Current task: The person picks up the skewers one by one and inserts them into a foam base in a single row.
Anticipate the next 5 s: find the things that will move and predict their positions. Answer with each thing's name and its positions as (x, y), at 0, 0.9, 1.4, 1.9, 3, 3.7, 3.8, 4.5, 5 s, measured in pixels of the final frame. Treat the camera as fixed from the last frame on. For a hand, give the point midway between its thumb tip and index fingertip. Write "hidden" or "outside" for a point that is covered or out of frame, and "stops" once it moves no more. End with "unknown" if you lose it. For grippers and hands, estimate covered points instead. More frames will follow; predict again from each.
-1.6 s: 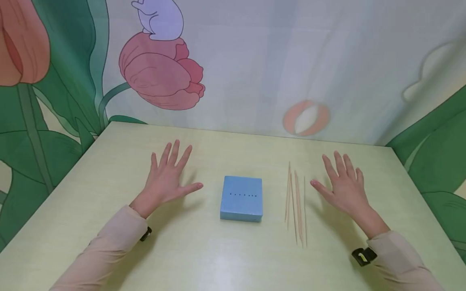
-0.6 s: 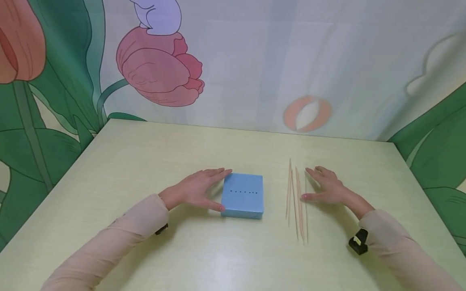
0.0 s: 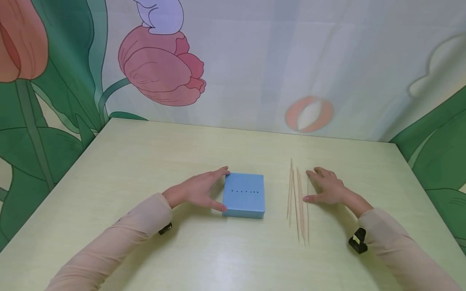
thin wooden skewer: (308, 209) (309, 210) (311, 207) (310, 203) (302, 171) (290, 167) (287, 166) (273, 158) (260, 156)
right hand: (299, 181) (302, 182) (305, 176) (307, 165) (296, 159) (285, 158) (283, 157) (270, 153) (256, 149)

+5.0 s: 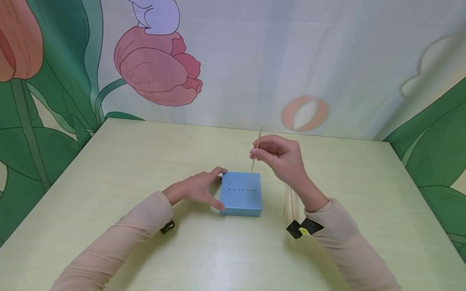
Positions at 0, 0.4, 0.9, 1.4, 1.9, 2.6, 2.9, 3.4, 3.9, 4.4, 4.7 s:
thin wooden skewer: (256, 156) (244, 155) (234, 159) (232, 161) (231, 168) stops
right hand: (252, 149) (241, 149) (232, 151) (230, 153) (227, 162) (248, 164) (261, 166) (278, 170) (287, 176) (294, 177) (294, 178)

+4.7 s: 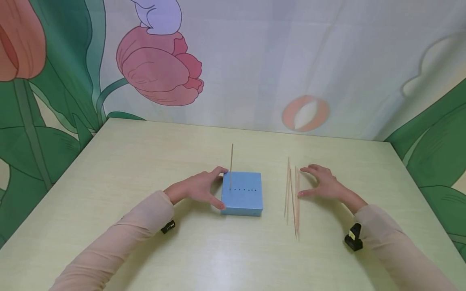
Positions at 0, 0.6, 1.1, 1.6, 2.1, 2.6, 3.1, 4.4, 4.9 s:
thin wooden skewer: (299, 205) (299, 205) (301, 203) (303, 203) (303, 182) (290, 163) (270, 153) (237, 166) (241, 164)
right hand: (295, 178) (294, 181) (297, 177) (302, 167) (302, 157) (285, 157) (267, 147) (236, 164) (254, 164)

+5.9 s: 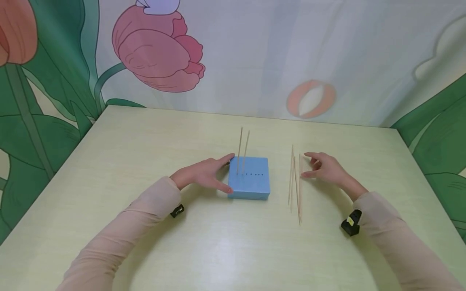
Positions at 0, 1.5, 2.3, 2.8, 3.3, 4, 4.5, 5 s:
thin wooden skewer: (301, 187) (305, 185) (300, 154) (290, 150) (277, 144) (255, 145) (253, 146) (249, 152)
right hand: (297, 163) (303, 152) (296, 142) (287, 143) (273, 142) (252, 141) (251, 144) (246, 151)

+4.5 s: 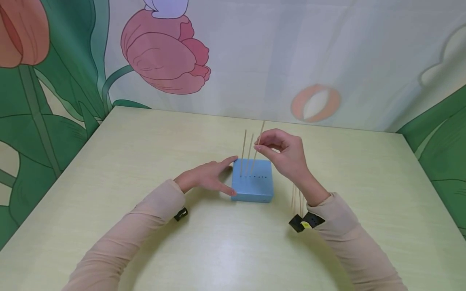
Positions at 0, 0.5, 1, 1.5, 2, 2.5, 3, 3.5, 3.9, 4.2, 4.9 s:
thin wooden skewer: (304, 192) (304, 192) (304, 192) (304, 192) (304, 192) (304, 192) (305, 189) (304, 189) (310, 185) (315, 170) (303, 158)
right hand: (255, 146) (251, 153) (263, 154) (287, 160) (297, 165) (300, 165) (298, 164) (300, 164) (308, 151) (310, 148) (300, 146)

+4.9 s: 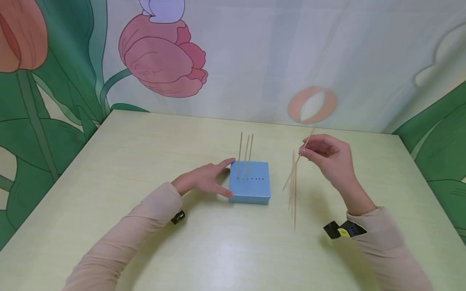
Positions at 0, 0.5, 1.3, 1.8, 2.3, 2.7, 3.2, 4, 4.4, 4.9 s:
thin wooden skewer: (299, 159) (279, 147) (259, 151) (256, 156) stops
thin wooden skewer: (296, 196) (296, 196) (296, 196) (296, 196) (296, 196) (296, 196) (296, 196) (295, 195) (297, 195) (306, 198)
right hand: (296, 147) (275, 145) (256, 146) (254, 153) (272, 154) (284, 159) (292, 164) (290, 170) (291, 172) (298, 164)

